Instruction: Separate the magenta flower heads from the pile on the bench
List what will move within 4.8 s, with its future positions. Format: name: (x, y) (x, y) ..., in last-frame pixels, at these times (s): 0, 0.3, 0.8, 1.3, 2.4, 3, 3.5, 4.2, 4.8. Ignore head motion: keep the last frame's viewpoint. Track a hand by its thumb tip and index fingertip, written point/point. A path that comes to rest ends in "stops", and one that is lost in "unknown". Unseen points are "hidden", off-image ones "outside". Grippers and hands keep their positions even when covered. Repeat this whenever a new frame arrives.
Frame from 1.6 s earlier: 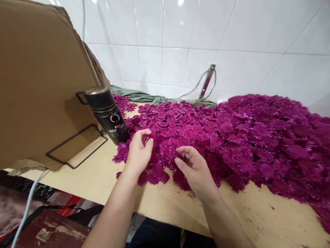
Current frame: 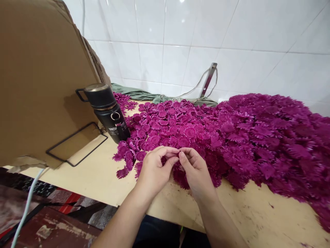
magenta flower head: (176, 155) (179, 167) (175, 158) (179, 161) (173, 153) (184, 154) (174, 154) (174, 156) (187, 158)
left hand: (175, 157)/(180, 153) (150, 137)/(153, 132) (175, 157)/(179, 154) (178, 169)/(184, 154) (179, 153)/(166, 165) (179, 155)/(175, 153) (179, 152)/(166, 161) (180, 151)/(167, 163) (158, 143)/(159, 137)
right hand: (177, 152)/(178, 154) (171, 166)/(178, 163) (176, 159)/(180, 153) (182, 155)/(185, 154) (174, 159)/(177, 158) (189, 152)/(191, 152) (177, 158)/(175, 152) (168, 161)/(169, 160) (188, 154)/(186, 154)

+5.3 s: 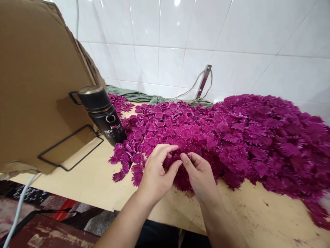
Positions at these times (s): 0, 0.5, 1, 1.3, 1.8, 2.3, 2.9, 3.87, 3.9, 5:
magenta flower head: (176, 158) (176, 170) (175, 164) (177, 161) hidden hidden hidden hidden hidden hidden
magenta flower head: hidden hidden hidden hidden (158, 150) (150, 148) (168, 154) (168, 158) (168, 158) hidden
left hand: (177, 159)/(180, 152) (143, 139)/(145, 143) (175, 163)/(178, 161) (175, 162)/(176, 159) (159, 148)/(156, 148) (152, 146)/(145, 150) (167, 155)/(168, 157) (169, 152)/(161, 167) (164, 151)/(158, 167) (157, 150)/(152, 163)
right hand: (181, 154)/(182, 165) (174, 168)/(179, 177) (178, 157)/(184, 171) (181, 158)/(179, 167) (174, 163)/(175, 172) (181, 165)/(179, 175) (169, 159)/(168, 155) (173, 158)/(173, 162) (177, 155)/(177, 160) (183, 146)/(187, 150)

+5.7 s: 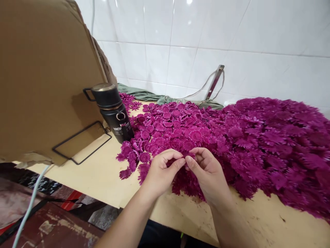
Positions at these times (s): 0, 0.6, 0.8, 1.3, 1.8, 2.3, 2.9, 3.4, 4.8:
magenta flower head: hidden hidden hidden hidden (205, 158) (211, 166) (222, 169) (223, 175) (233, 178)
left hand: (185, 159)/(186, 165) (159, 141)/(164, 139) (153, 139)/(161, 132) (153, 119)/(155, 119) (206, 156)/(210, 157) (203, 161)/(205, 161) (219, 171)/(223, 170) (213, 167)/(219, 171) (188, 134)/(191, 129)
right hand: (186, 157)/(190, 154) (196, 175)/(196, 168) (200, 160)/(197, 151) (234, 173)/(227, 169) (212, 165)/(204, 154) (211, 166)/(208, 171) (229, 165)/(232, 182) (229, 174)/(236, 190) (231, 178)/(222, 171)

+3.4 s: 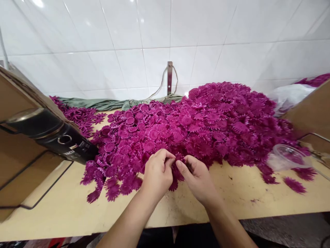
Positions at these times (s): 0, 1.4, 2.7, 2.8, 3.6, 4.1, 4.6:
magenta flower head: (175, 163) (181, 163) (181, 162) (181, 163) (183, 169) (181, 162) (188, 178)
left hand: (169, 159)/(174, 161) (141, 137)/(144, 131) (180, 154)/(174, 166) (180, 153)/(175, 167) (184, 166)/(182, 169) (184, 155)/(176, 169) (190, 177)/(185, 179)
right hand: (176, 161)/(184, 173) (179, 164)/(174, 160) (182, 165)/(178, 159) (182, 163)/(180, 161) (209, 124)/(209, 117) (178, 166)/(176, 155) (196, 137)/(193, 139)

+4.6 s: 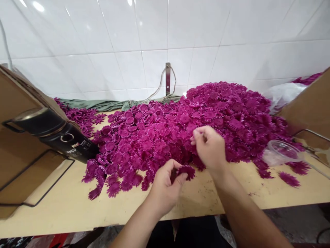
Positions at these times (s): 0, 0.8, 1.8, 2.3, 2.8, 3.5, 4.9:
magenta flower head: (186, 172) (171, 157) (169, 150) (256, 140) hidden hidden hidden
left hand: (187, 172)/(183, 174) (170, 150)/(165, 164) (173, 148)/(171, 154) (191, 184)/(198, 182) (205, 196)/(210, 184) (205, 170)/(210, 168) (158, 146)/(165, 135)
right hand: (193, 134)/(190, 136) (172, 158)/(168, 156) (174, 160)/(175, 146) (251, 141)/(248, 138) (283, 157)/(281, 162) (232, 146)/(231, 151) (192, 151)/(191, 152)

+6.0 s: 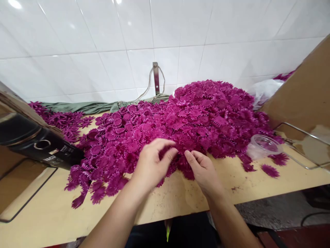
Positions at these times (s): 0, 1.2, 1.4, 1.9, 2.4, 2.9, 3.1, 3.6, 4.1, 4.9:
magenta flower head: (183, 156) (191, 163) (184, 162) (193, 163) (184, 180) (184, 167) (179, 166) (197, 170) (197, 170) (226, 179)
left hand: (171, 150)/(176, 145) (185, 159)/(191, 161) (178, 153)/(181, 155) (168, 157)/(175, 147) (146, 137)/(149, 140) (181, 169)/(185, 171) (173, 159)/(175, 163) (172, 156)/(175, 148) (191, 165)/(193, 169) (222, 176)/(222, 171)
right hand: (185, 151)/(193, 165) (190, 161)/(191, 158) (184, 166)/(187, 162) (192, 157)/(192, 158) (182, 177)/(183, 167) (184, 161)/(185, 160) (180, 167)/(182, 161) (192, 166)/(194, 163) (199, 167)/(198, 162) (226, 171)/(222, 181)

